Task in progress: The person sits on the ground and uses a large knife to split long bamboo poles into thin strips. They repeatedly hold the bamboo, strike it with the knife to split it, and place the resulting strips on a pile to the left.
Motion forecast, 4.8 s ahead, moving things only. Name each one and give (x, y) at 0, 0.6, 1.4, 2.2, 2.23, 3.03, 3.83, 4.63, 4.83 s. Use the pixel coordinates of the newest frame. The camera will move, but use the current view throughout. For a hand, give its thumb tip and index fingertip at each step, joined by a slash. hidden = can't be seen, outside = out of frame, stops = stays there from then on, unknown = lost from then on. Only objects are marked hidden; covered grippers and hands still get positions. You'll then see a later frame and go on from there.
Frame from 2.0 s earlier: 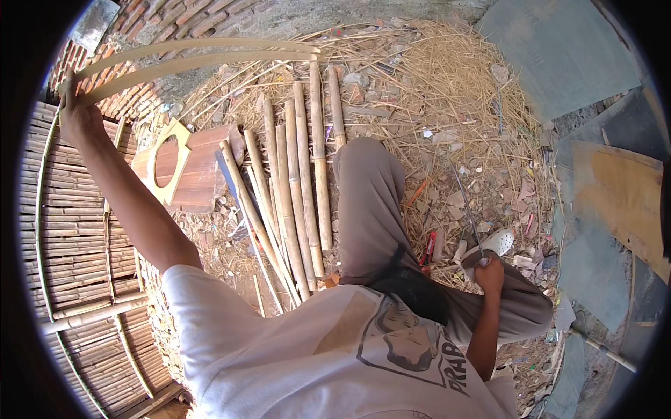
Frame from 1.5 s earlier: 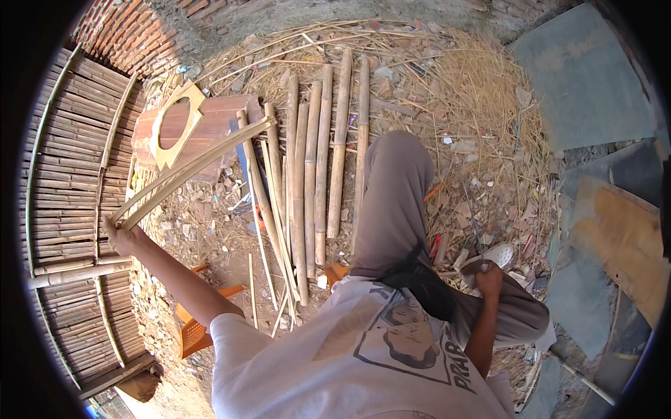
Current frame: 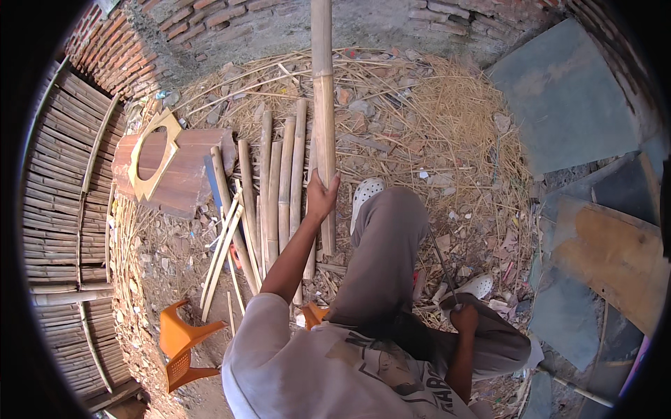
machete with pinkish handle: (446, 274) (447, 264) (560, 289) (598, 260) (600, 259) (605, 270) (604, 260) (602, 240) (599, 240)
hollow bamboo pole: (324, 120) (467, 39) (522, 209) (540, 175) (540, 176) (540, 181) (540, 184) (544, 179) (544, 178)
left hand: (337, 176)/(326, 170) (552, 8)/outside (540, 240)/(540, 216) (544, 208)/(549, 200) (543, 208)/(549, 200) (544, 208)/(548, 201) (540, 207)/(545, 201) (527, 197)/(543, 193) (526, 196)/(541, 193)
right hand: (453, 308)/(459, 308) (453, 303)/(457, 303) (506, 328)/(505, 337) (538, 336)/(544, 327) (539, 337)/(545, 328) (551, 342)/(556, 335) (551, 331)/(553, 328) (550, 317)/(556, 314) (547, 313)/(553, 311)

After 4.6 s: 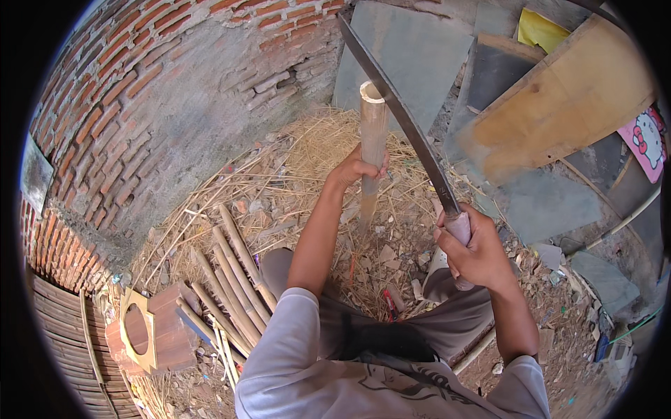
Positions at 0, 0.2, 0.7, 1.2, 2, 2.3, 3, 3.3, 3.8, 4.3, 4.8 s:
machete with pinkish handle: (419, 144) (416, 147) (432, 171) (396, 173) (402, 174) (392, 177) (416, 169) (451, 164) (437, 145) (467, 150) (462, 154)
hollow bamboo pole: (372, 152) (369, 152) (376, 160) (371, 158) (379, 169) (379, 169) (366, 167) (389, 160) (385, 155) (393, 159) (392, 157)
left hand: (370, 175)/(383, 160) (368, 176)/(380, 162) (382, 178)/(378, 146) (341, 116)/(352, 100) (322, 135)/(332, 116) (376, 297)/(353, 210) (320, 92)/(365, 96) (379, 68)/(413, 96) (372, 68)/(404, 90) (422, 126)/(408, 115) (413, 136)/(403, 126)
right hand: (438, 232)/(442, 225) (431, 232)/(436, 225) (437, 254)/(444, 241) (391, 242)/(400, 221) (399, 245)/(399, 226) (388, 243)/(387, 223) (419, 221)/(416, 214) (450, 202)/(441, 202) (427, 197)/(429, 186) (466, 216)/(464, 216) (465, 222)/(472, 233)

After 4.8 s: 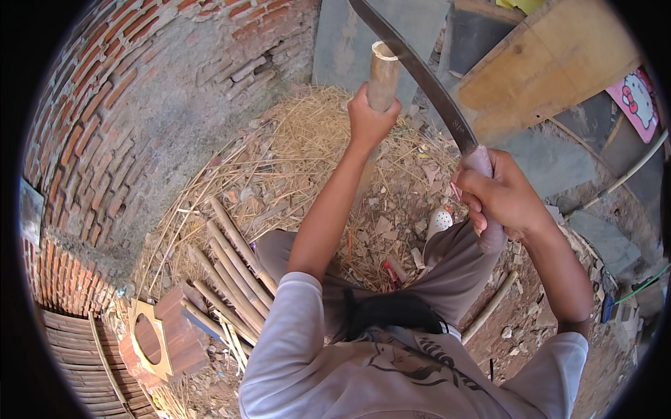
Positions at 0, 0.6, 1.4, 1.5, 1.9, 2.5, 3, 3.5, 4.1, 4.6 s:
machete with pinkish handle: (447, 108) (471, 96) (428, 94) (424, 91) (498, 54) (498, 65) (422, 101) (426, 104) (354, 64) (307, 48)
hollow bamboo pole: (375, 124) (374, 122) (359, 123) (359, 123) (352, 122) (365, 120) (368, 121) (363, 105) stops
left hand: (395, 100)/(384, 91) (390, 101)/(379, 92) (378, 99)/(368, 93) (379, 100)/(369, 93) (372, 101)/(363, 94) (384, 101)/(374, 92) (389, 103)/(377, 92) unknown
right hand: (458, 177)/(467, 189) (462, 156)/(468, 163) (451, 166)/(456, 163) (449, 164)/(453, 164) (477, 116)/(481, 116) (480, 125)/(486, 129) (444, 174)/(450, 177) (423, 162)/(435, 167) (331, 115)/(338, 122) (471, 310)/(476, 317)

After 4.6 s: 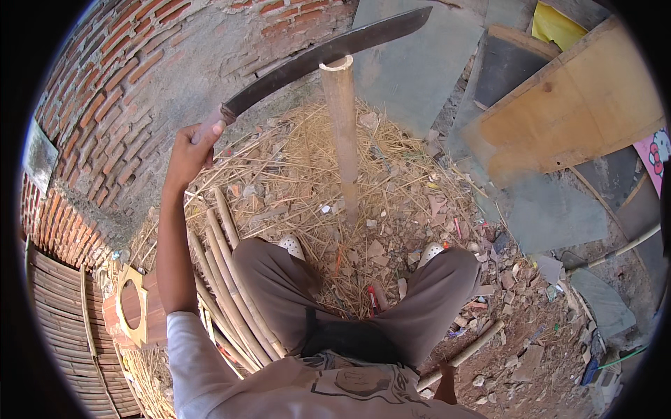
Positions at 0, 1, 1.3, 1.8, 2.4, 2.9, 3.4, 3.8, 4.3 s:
machete with pinkish handle: (306, 63) (314, 53) (312, 57) (308, 55) (304, 58) (297, 62) (293, 73) (301, 70) (291, 81)
thick wooden stick: (461, 357) (592, 153) (534, 152) (550, 161) (549, 165) (532, 166) (520, 169) (606, 265) (619, 267)
left hand: (221, 125)/(211, 150) (260, 102)/(240, 107) (262, 105)/(240, 111) (257, 101)/(237, 107) (253, 98)/(231, 102) (247, 101)/(228, 100) (244, 110)/(223, 110) (251, 110)/(233, 108) (245, 120)/(227, 121)
right hand: (447, 351)/(451, 359) (570, 214)/(584, 200) (537, 221)/(544, 201) (565, 256)/(571, 229) (561, 263)/(567, 243) (547, 254)/(557, 219) (540, 239)/(546, 217) (620, 194)/(616, 191) (662, 182)/(647, 162)

